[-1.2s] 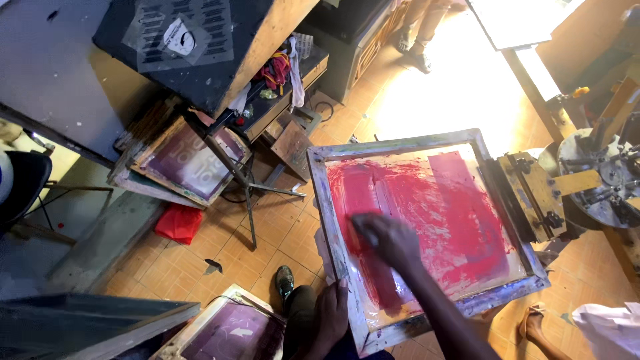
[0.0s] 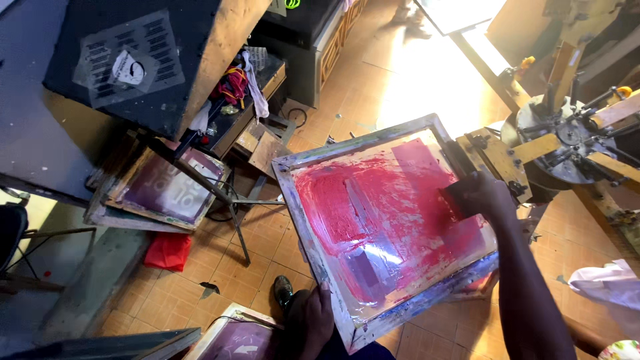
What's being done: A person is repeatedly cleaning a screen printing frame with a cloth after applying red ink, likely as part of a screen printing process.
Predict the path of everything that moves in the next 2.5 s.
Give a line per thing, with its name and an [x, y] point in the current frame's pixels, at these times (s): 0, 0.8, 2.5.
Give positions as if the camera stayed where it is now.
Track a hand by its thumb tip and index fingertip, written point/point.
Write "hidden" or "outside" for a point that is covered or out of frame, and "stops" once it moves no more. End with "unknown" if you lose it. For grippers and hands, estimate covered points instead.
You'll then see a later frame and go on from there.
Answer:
screen printing frame with red ink: [385, 222] [439, 202] [425, 176]
small red-inked squeegee: [455, 202] [499, 171] [499, 171]
white cloth with red logo: hidden [338, 246] [297, 106]
left hand: [325, 285]/[331, 290] [350, 283]/[350, 297] [317, 247]/[322, 263]
right hand: [458, 196]/[475, 181] [427, 341]/[423, 338] [408, 303]/[404, 299]

